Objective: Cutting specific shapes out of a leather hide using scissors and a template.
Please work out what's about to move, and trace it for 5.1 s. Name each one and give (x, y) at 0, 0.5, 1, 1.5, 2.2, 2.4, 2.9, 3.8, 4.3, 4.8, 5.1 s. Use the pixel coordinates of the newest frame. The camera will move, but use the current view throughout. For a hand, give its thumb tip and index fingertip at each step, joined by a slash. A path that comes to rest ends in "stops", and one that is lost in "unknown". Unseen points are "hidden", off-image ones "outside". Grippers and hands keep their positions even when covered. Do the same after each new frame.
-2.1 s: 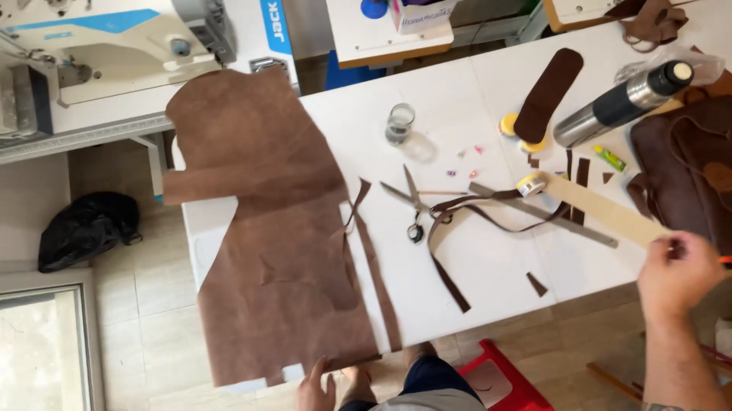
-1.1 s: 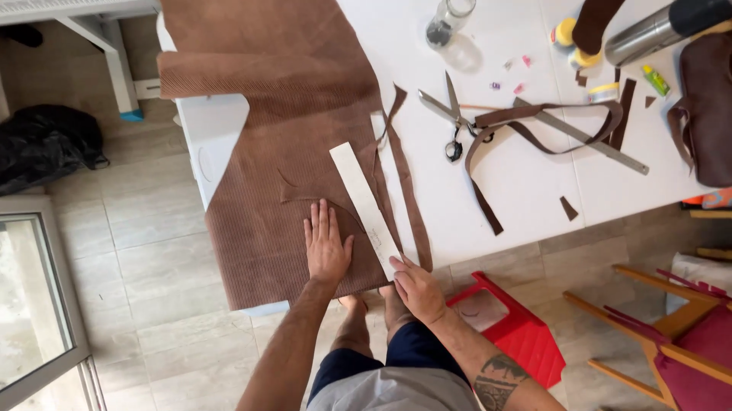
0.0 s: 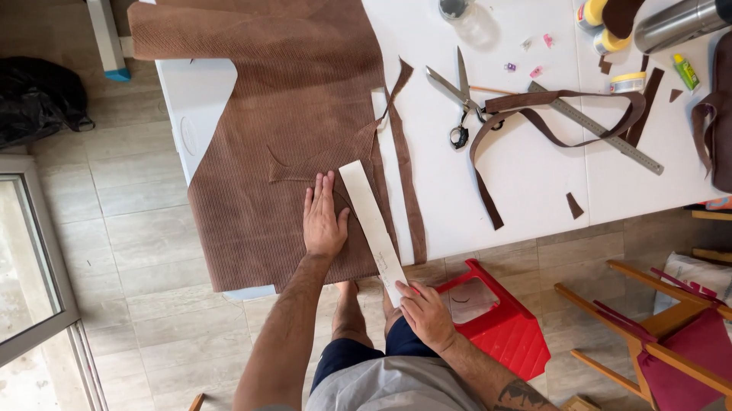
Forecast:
cream cardboard strip template: (374, 232) (372, 229) (393, 272) (386, 238) (365, 206) (365, 204) (369, 205) (366, 203) stops
orange ballpoint pen: (495, 91) (495, 91) (495, 91) (495, 91) (495, 91) (495, 91) (487, 88) (399, 186) (372, 184) stops
left hand: (344, 208)/(329, 176) (337, 222)/(339, 181) (395, 292)/(403, 287) (376, 252)/(378, 244) (346, 181)/(331, 160) (348, 181)/(334, 160) (357, 186)/(337, 160) (347, 182)/(334, 157) stops
right hand: (402, 301)/(405, 304) (405, 300)/(406, 303) (462, 330)/(450, 313) (388, 225)/(389, 216) (356, 176)/(357, 166) (355, 176)/(356, 166) (470, 101)/(474, 87) (385, 174)/(385, 174) (354, 184)/(354, 178) (352, 199)/(355, 188) (352, 198)/(355, 187)

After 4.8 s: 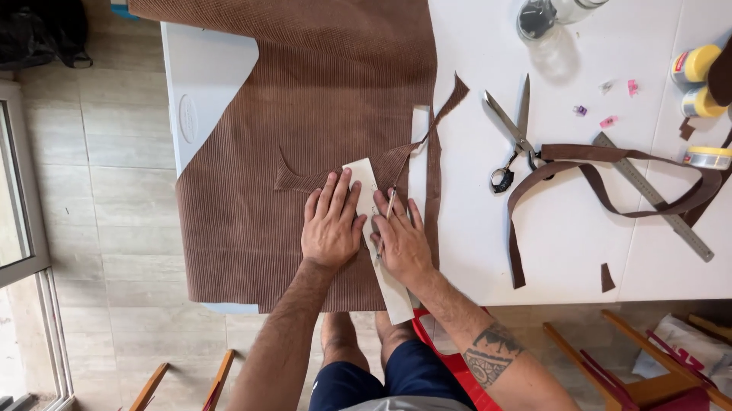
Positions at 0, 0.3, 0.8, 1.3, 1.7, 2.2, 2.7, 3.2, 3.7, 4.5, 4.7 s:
orange ballpoint pen: (385, 221) (388, 223) (392, 224) (409, 234) (402, 224) (397, 228) (399, 239) (396, 236) (391, 221) (387, 207) (387, 204)
left hand: (368, 215)/(359, 183) (367, 214)/(359, 185) (367, 215)/(362, 183) (368, 216)/(363, 185) (369, 215)/(368, 186) stops
right hand: (368, 235)/(374, 222) (368, 234)/(374, 222) (374, 232)/(375, 221) (395, 239)/(396, 216) (393, 219)/(394, 210) (389, 219)/(390, 215) (391, 230)/(391, 227) (390, 225)/(387, 224) (384, 212)/(383, 209) (380, 195)/(379, 191) (380, 194)/(379, 189)

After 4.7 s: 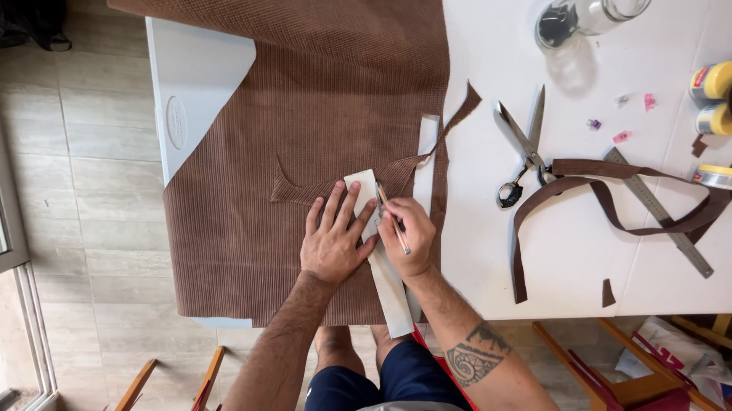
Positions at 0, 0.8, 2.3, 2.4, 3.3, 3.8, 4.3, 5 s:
cream cardboard strip template: (380, 253) (380, 251) (381, 243) (378, 239) (377, 225) (390, 241) (378, 219) (380, 255)
orange ballpoint pen: (392, 218) (396, 211) (375, 271) (373, 264) (359, 243) (358, 236) (359, 244) (430, 282)
left hand: (378, 231)/(376, 199) (378, 233)/(376, 201) (370, 216)/(368, 203) (371, 210)/(367, 202) (382, 193)/(374, 196) (371, 194)/(373, 198) (373, 193)/(372, 196) (370, 264)/(390, 258)
right hand: (386, 208)/(385, 203) (394, 206)/(394, 201) (368, 254)/(368, 254) (367, 251)/(366, 251) (352, 229)/(353, 227) (349, 217)/(349, 215) (350, 229)/(351, 226) (423, 272)/(424, 266)

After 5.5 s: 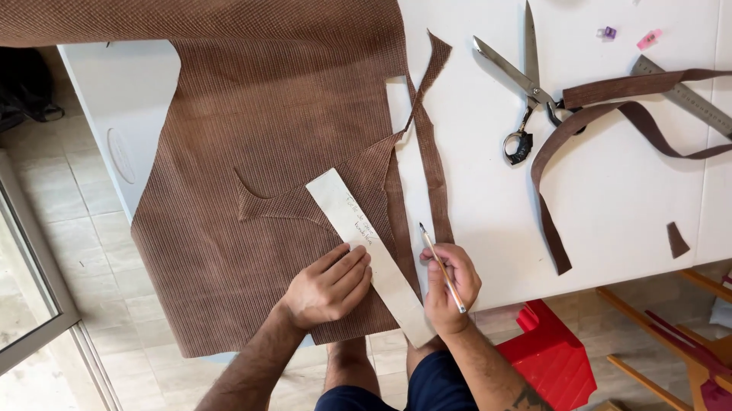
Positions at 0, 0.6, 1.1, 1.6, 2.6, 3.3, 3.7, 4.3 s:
cream cardboard strip template: (372, 257) (369, 257) (366, 251) (375, 246) (379, 236) stops
orange ballpoint pen: (443, 268) (436, 269) (410, 273) (407, 268) (402, 265) (400, 272) stops
left hand: (368, 283)/(372, 273) (364, 281)/(370, 269) (350, 250)/(337, 226) (366, 255)/(357, 224) (373, 252)/(356, 217) (382, 250)/(356, 214) (372, 250)/(357, 215) (372, 250)/(360, 214)
right hand: (437, 261)/(433, 251) (429, 262)/(429, 250) (402, 278)/(397, 250) (396, 274)/(393, 241) (386, 272)/(388, 249) (383, 273)/(386, 255) stops

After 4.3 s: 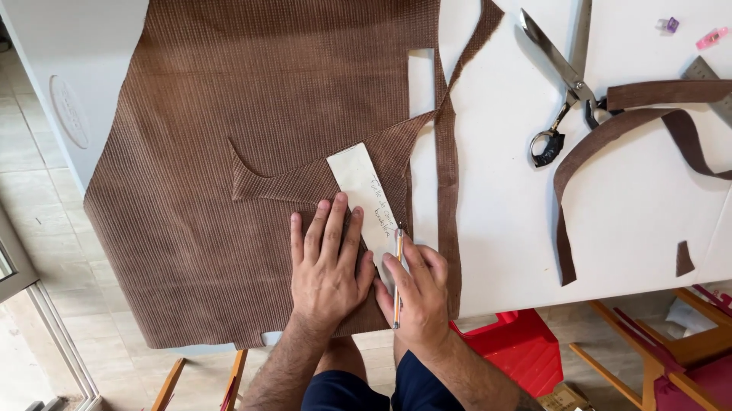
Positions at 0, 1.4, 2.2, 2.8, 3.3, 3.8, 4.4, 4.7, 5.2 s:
cream cardboard strip template: (380, 232) (384, 238) (383, 238) (384, 240) (383, 238) (599, 103) (636, 124) stops
orange ballpoint pen: (398, 276) (426, 265) (415, 258) (419, 268) (417, 296) (621, 200) outside outside outside
irregular brown textured leather scrap: (374, 171) (374, 171) (374, 171) (374, 171) (374, 171) (374, 171) (374, 171) (374, 171) (305, 231)
left hand: (371, 250)/(360, 208) (388, 244)/(376, 204) (388, 242)/(379, 203) (390, 243)/(377, 202) (379, 250)/(362, 209) (332, 251)/(322, 222) (375, 219)/(340, 162) (339, 234)/(299, 164) (335, 266)/(274, 259)
right hand: (381, 271)/(387, 257) (416, 262)/(417, 248) (405, 247)/(403, 238) (407, 251)/(406, 245) (379, 305)/(411, 287) (569, 187)/(609, 190) (685, 187)/outside (540, 188)/(553, 161) (553, 146)/(595, 99)

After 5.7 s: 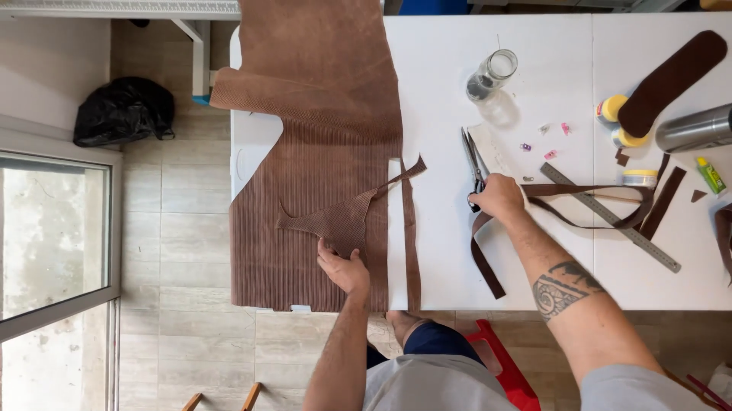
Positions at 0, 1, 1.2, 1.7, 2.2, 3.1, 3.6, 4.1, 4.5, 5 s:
large metal scissors: (477, 175) (566, 109) (435, 228) (343, 285) (349, 295) (361, 299) (359, 297) (367, 298) (367, 305) (353, 316)
irregular brown textured leather scrap: (337, 224) (295, 181) (255, 128) (117, 101) (116, 154) (165, 205) (216, 199) (235, 205) (200, 199) (204, 212)
left hand: (357, 252)/(321, 240) (326, 225)/(272, 169) (310, 201)/(230, 135) (278, 205)/(120, 136) (289, 223)/(118, 166) (285, 234)/(108, 157) (323, 243)/(171, 170) (329, 241)/(177, 165) (288, 223)/(139, 140) (302, 237)/(145, 160)
right hand: (472, 199)/(485, 190) (503, 145)/(543, 113) (411, 267)/(416, 224) (337, 343)/(339, 293) (348, 340)/(360, 321) (372, 328)/(376, 331) (361, 327)/(355, 309) (369, 325)/(370, 319) (368, 327)/(366, 319) (358, 341)/(360, 330)

